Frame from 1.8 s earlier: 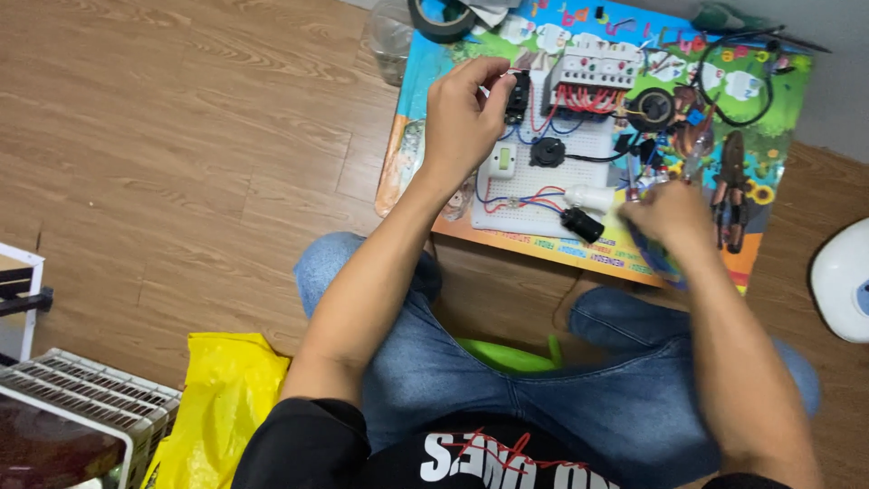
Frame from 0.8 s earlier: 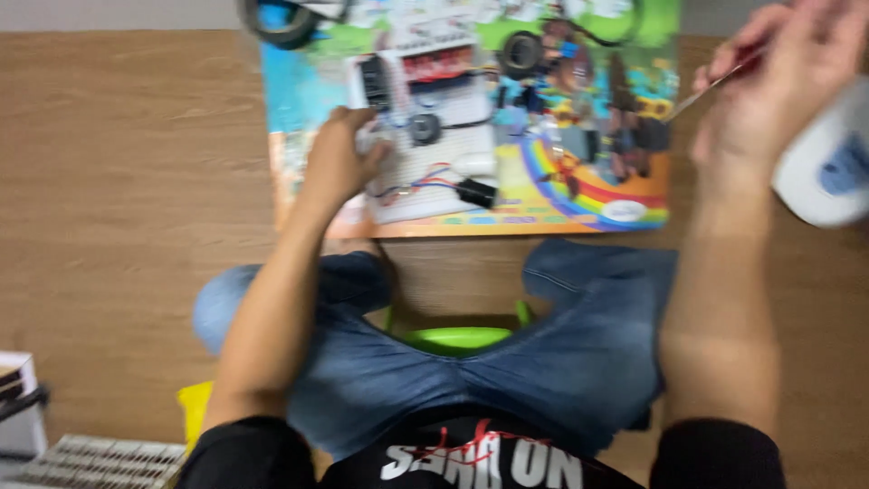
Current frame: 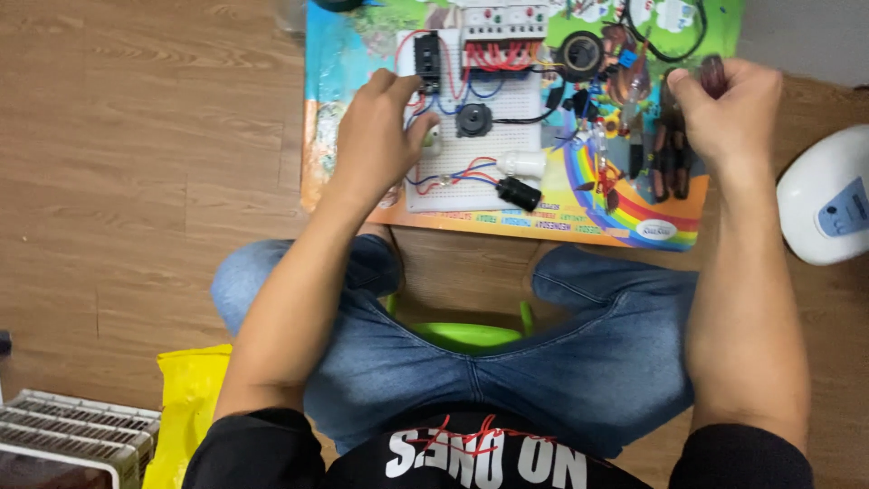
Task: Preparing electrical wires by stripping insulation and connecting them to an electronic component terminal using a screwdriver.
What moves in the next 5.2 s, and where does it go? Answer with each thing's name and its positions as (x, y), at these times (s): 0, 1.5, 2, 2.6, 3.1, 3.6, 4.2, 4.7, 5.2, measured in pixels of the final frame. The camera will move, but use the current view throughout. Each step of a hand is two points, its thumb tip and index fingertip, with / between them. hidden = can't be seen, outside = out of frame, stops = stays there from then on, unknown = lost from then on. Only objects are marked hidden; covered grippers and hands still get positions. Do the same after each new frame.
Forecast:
purple-handled screwdriver: (713, 76) (539, 126) (567, 138) (539, 151) stops
clear tester screwdriver with red cap: (600, 155) hidden hidden hidden (595, 140) (478, 148) (469, 160) (465, 168) (461, 174)
left hand: (433, 118)/(419, 82) (407, 188)/(419, 186) (415, 164)/(409, 171) (396, 153)/(393, 152) (399, 158)/(395, 161) (406, 194)/(418, 194) (411, 183)/(437, 169) (417, 182)/(434, 190) (445, 179)/(439, 195)
right hand: (676, 72)/(707, 107) (560, 116)/(576, 87) (571, 120)/(596, 125) (571, 114)/(589, 131) (582, 144)/(602, 142) (471, 151)/(478, 123) (454, 165)/(468, 144) (446, 176)/(466, 159) (437, 177)/(449, 164)

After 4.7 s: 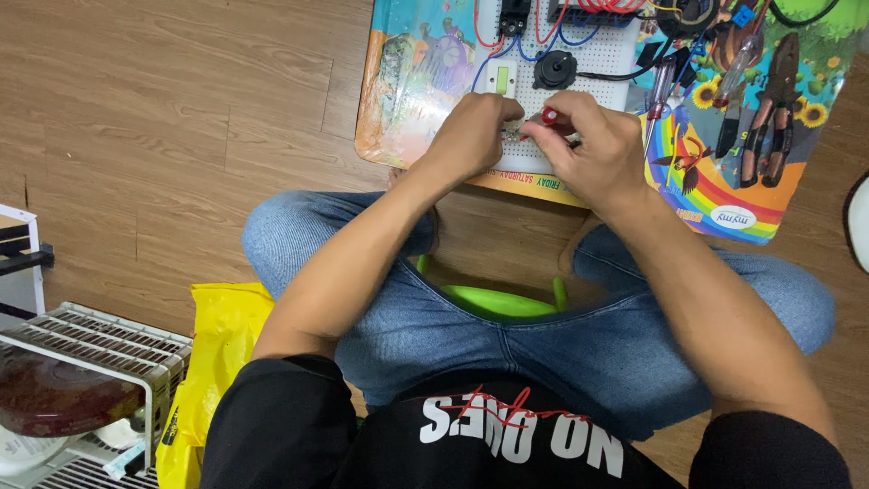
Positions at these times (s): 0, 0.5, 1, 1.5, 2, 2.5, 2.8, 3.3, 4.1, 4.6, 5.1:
clear tester screwdriver with red cap: (542, 120) (542, 125) (534, 126) (534, 117) (535, 113) (542, 119) (546, 119) (545, 125) (536, 126) (537, 137) (549, 128)
left hand: (482, 132)/(500, 142) (514, 131)/(505, 147) (531, 133)/(521, 137) (526, 133)/(528, 139) (525, 132)/(524, 135) (521, 133)/(517, 141) (528, 135)/(530, 138) (516, 133)/(514, 143) (513, 136)/(508, 143) (524, 144)/(517, 150) (530, 146)/(512, 148)
right hand: (523, 125)/(552, 107) (517, 123)/(534, 109) (523, 124)/(522, 100) (528, 116)/(528, 99) (543, 108)/(531, 88) (537, 110)/(542, 102) (536, 112)/(548, 99) (533, 117)/(550, 110) (530, 122)/(544, 119) (534, 140)/(527, 122) (537, 129)/(546, 119)

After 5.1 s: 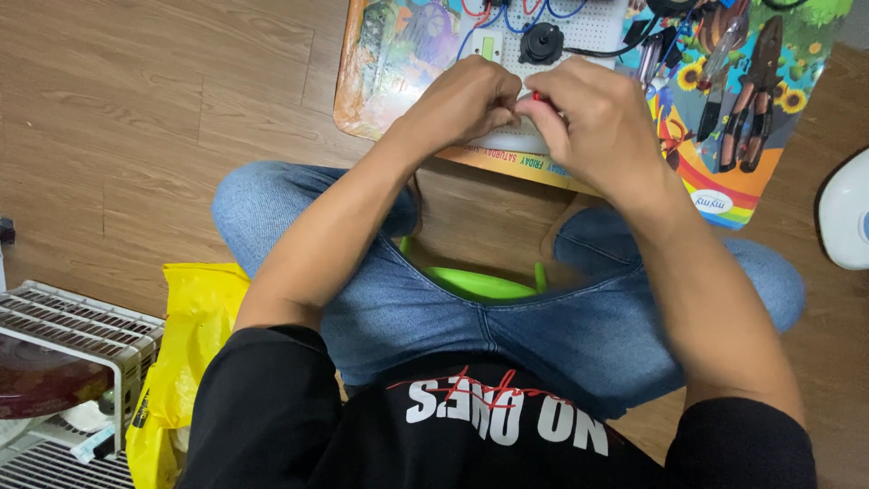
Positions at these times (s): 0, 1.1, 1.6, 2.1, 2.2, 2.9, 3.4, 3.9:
clear tester screwdriver with red cap: (534, 96) (522, 86) (524, 55) (537, 50) (535, 35) (604, 83) (638, 136) (665, 135)
black lamp socket with red and blue wires: hidden (563, 136) (564, 136) (590, 119) (607, 114) (681, 102) (717, 108) (715, 101)
white lamp socket with red and blue wires: hidden (586, 91) (595, 88) (611, 80) (613, 81) (630, 89) (648, 69) (653, 69)
left hand: (515, 121)/(496, 121) (528, 121)/(493, 108) (509, 80)/(500, 90) (505, 92)/(502, 86) (502, 84)/(502, 78) (580, 105)/(569, 99) (616, 129)/(605, 131) (641, 128)/(635, 130)
right hand: (521, 97)/(531, 87) (544, 153)/(574, 125) (552, 146)/(571, 129) (581, 125)/(588, 107) (594, 113)/(596, 100) (689, 69)/(675, 70) (724, 45)/(717, 61) (717, 51)/(712, 67)

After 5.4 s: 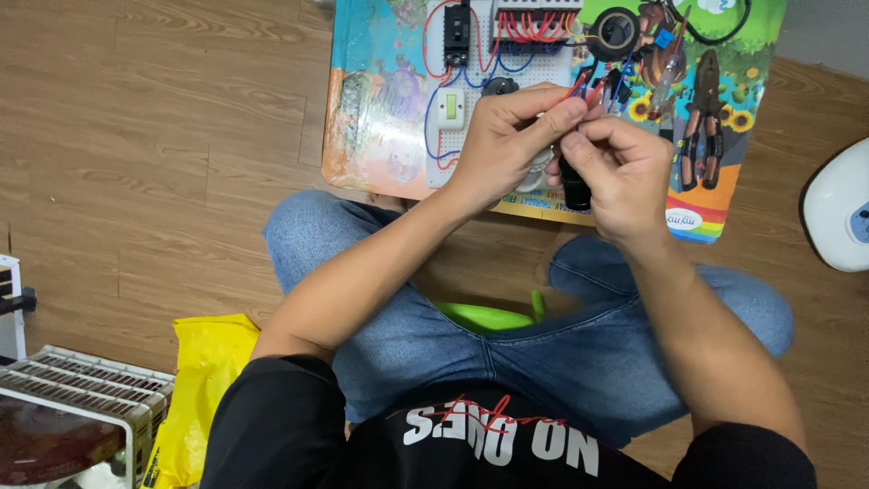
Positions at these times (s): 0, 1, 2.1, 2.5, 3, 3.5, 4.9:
black lamp socket with red and blue wires: (576, 185) (544, 188) (517, 229) (517, 225) hidden hidden (466, 232)
white lamp socket with red and blue wires: (535, 171) (521, 181) hidden hidden hidden (483, 111) hidden
left hand: (579, 108)/(599, 112) (577, 125)/(584, 140) (583, 146)/(577, 157) (579, 137)/(563, 154) (577, 163)/(584, 161) (555, 167)/(568, 174) (566, 181)/(552, 191)
right hand: (565, 133)/(565, 151) (556, 154)/(560, 169) (595, 133)/(601, 130) (619, 126)/(620, 98) (625, 146)/(620, 160) (615, 170)/(602, 169) (591, 181)/(597, 193)

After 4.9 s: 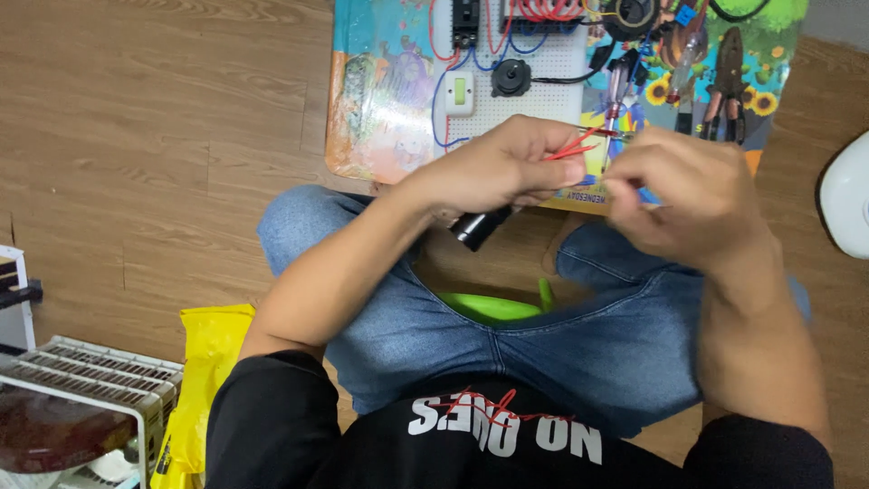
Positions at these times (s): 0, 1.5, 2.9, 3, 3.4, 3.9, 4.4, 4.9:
black lamp socket with red and blue wires: (479, 225) hidden hidden (475, 236) hidden hidden hidden (533, 228)
left hand: (588, 172)/(572, 182) (595, 132)/(571, 143) (585, 175)/(562, 167) (582, 173)/(585, 177) (586, 152)/(569, 149) (566, 136)/(568, 122) (587, 139)/(575, 129) (581, 119)/(568, 129)
right hand: (614, 171)/(619, 184) (640, 142)/(632, 127) (621, 163)/(611, 180) (632, 162)/(604, 181) (595, 150)/(607, 145) (593, 147)/(603, 155) (601, 160)/(606, 154) (593, 160)/(597, 147)

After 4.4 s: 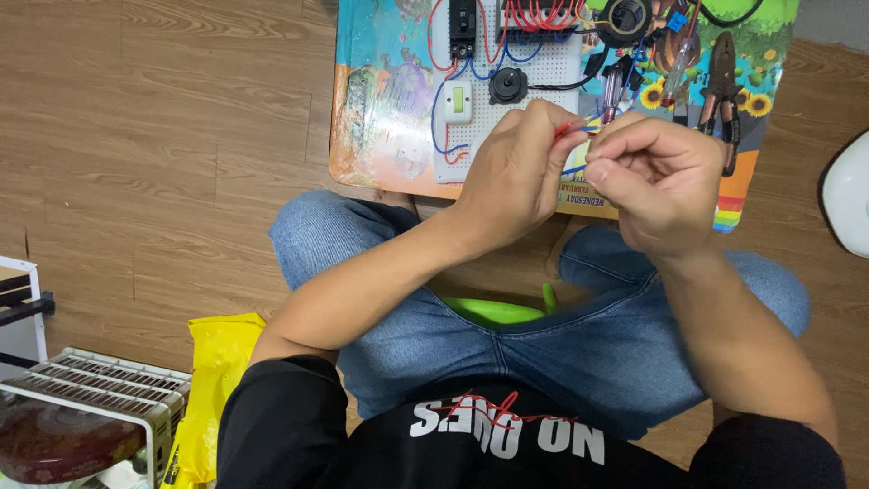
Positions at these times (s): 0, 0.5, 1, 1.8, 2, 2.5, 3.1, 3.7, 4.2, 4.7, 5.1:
black lamp socket with red and blue wires: hidden (524, 227) (531, 185) (701, 55) outside outside outside outside hidden hidden hidden
white lamp socket with red and blue wires: hidden hidden (521, 141) (510, 127) (474, 152) (481, 144) (445, 159) hidden hidden hidden hidden
left hand: (576, 141)/(564, 133) (568, 122)/(557, 132) (509, 65)/(510, 85) (528, 75)/(554, 47) (490, 37)/(520, 34) (505, 51)/(521, 26) (501, 56)/(507, 65) (555, 132)/(537, 155) (555, 146)/(545, 153) (548, 142)/(535, 162) (552, 145)/(542, 146)
right hand: (591, 162)/(596, 156) (584, 162)/(587, 149) (515, 198)/(537, 169) (718, 80)/(774, 25) outside outside outside (576, 148)/(590, 134) (571, 143)/(584, 150) (583, 145)/(576, 157) (582, 136)/(583, 148)

